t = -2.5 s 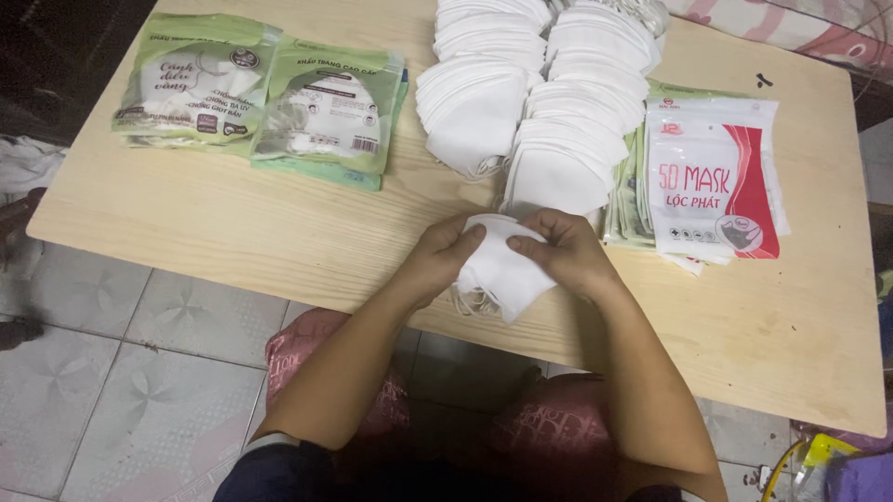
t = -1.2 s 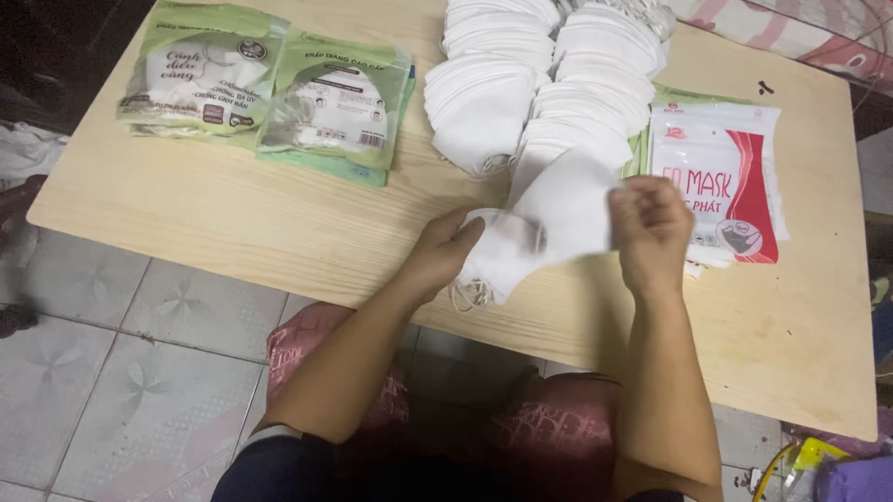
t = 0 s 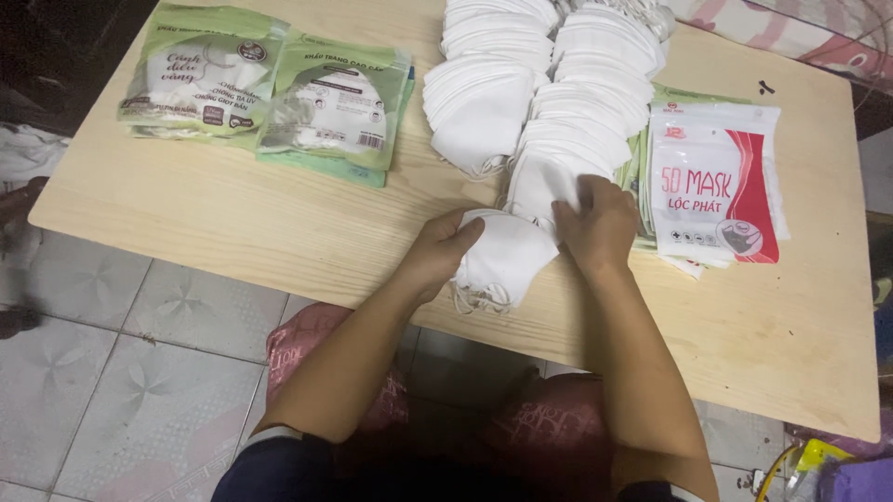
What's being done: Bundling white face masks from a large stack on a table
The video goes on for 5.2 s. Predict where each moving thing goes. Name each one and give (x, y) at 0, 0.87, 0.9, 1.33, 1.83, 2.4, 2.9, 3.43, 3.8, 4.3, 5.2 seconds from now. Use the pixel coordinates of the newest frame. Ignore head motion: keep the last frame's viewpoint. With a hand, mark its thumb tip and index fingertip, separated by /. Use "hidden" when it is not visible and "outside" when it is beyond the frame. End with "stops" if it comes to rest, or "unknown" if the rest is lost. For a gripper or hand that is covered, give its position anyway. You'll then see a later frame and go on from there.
bundle of white face masks: (502, 258) (496, 252) (496, 252) (484, 246) (497, 252) (485, 246) (503, 246) stops
white folded face mask: (555, 188) (519, 241) (518, 241) (534, 237) (507, 241) (532, 238) hidden hidden hidden hidden hidden
left hand: (482, 216)/(491, 211) (469, 200)/(473, 198) (468, 198)/(472, 197) (453, 198)/(466, 202) (473, 201)/(478, 203) (462, 196)/(467, 198) (487, 216)/(488, 203) (487, 225)/(491, 208) stops
right hand: (562, 208)/(584, 184) (533, 229)/(529, 208) (529, 228)/(525, 210) (546, 221)/(546, 200) (520, 229)/(521, 213) (554, 212)/(546, 208) (550, 257)/(545, 232) (560, 461)/(550, 449) (568, 199)/(596, 153) (614, 181)/(623, 176) (560, 201)/(562, 188)

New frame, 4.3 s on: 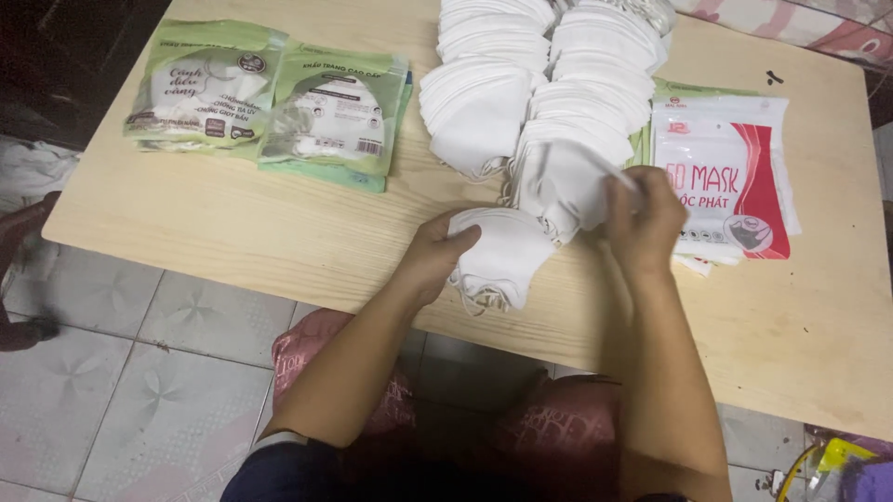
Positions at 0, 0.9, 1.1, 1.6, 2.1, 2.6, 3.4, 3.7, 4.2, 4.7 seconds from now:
bundle of white face masks: (498, 255) (502, 256) (503, 256) (503, 257) (502, 256) (490, 257) (496, 246) (482, 251) (504, 235) (506, 237)
white folded face mask: hidden (557, 190) (557, 190) (556, 193) (557, 194) (565, 231) hidden hidden hidden hidden
left hand: (485, 224)/(484, 209) (487, 227)/(487, 213) (488, 227)/(489, 214) (487, 228)/(488, 211) (486, 226)/(486, 209) (481, 221)/(480, 206) (476, 217)/(469, 200) (467, 219)/(453, 191) (451, 189)/(476, 201) (470, 189)/(485, 181)
right hand: (614, 181)/(623, 176) (559, 203)/(561, 190) (571, 209)/(597, 177) (571, 209)/(598, 172) (591, 198)/(598, 188) (604, 203)/(617, 194) (575, 224)/(559, 204) (515, 256)/(511, 216) (493, 274)/(534, 206) (492, 265)/(524, 218)

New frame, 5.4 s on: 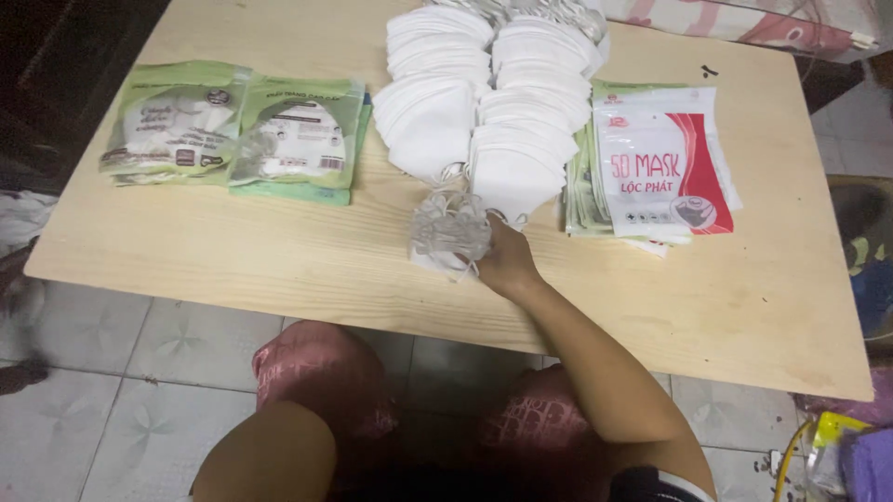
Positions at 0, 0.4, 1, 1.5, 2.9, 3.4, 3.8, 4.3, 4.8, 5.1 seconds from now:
bundle of white face masks: (449, 230) (450, 225) (477, 220) (468, 220) (462, 228) (444, 257) (445, 269) stops
left hand: (399, 245)/(391, 207) (402, 279)/(394, 236) (428, 302)/(412, 248) (413, 185)/(400, 168) (437, 189)/(417, 163) (414, 198)/(434, 211) (416, 199)/(435, 212) stops
right hand: (447, 253)/(467, 224) (453, 249)/(478, 205) (476, 243)/(491, 213) (472, 250)/(481, 223) (461, 253)/(475, 226) (437, 294)/(440, 249) (466, 275)/(460, 251) (464, 276)/(455, 245) (459, 278)/(453, 254) (467, 273)/(462, 238)

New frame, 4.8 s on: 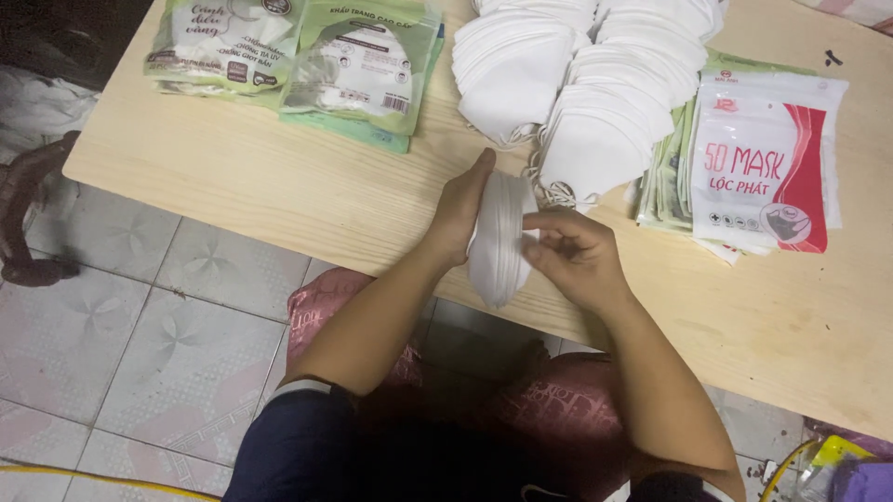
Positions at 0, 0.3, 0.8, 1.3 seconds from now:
right hand: (521, 252)/(519, 224) (528, 247)/(531, 208) (509, 248)/(509, 214) (509, 266)/(513, 227)

